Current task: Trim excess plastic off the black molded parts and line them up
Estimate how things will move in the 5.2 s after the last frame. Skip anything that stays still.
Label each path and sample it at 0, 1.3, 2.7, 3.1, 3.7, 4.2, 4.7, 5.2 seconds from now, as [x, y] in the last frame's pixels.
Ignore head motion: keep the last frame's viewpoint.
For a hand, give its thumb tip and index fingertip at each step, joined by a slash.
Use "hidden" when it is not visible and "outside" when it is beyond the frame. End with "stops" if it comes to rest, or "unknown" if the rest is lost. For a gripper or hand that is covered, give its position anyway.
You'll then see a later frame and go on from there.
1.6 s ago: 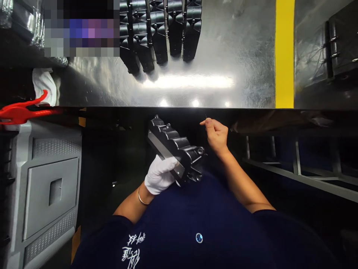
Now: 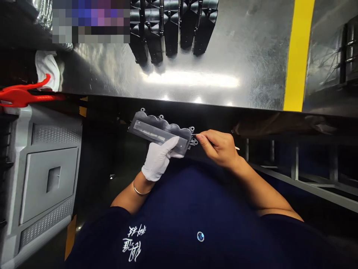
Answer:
black molded plastic part: [162, 134] [178, 140] [182, 139] [186, 156] stops
small metal trimming knife: [215, 141] [226, 139] [211, 142] [203, 145] [200, 141] [199, 147] [200, 146] [199, 149]
left hand: [179, 137]/[178, 133] [186, 144]/[189, 143] [177, 130]/[178, 139] [189, 143]/[180, 152] [183, 137]/[178, 147] stops
right hand: [198, 137]/[196, 141] [201, 169]/[211, 152] [197, 147]/[192, 133] [195, 145]/[191, 145] [199, 141]/[198, 150] [198, 148]/[205, 158] [200, 146]/[201, 154] [200, 149]/[208, 159]

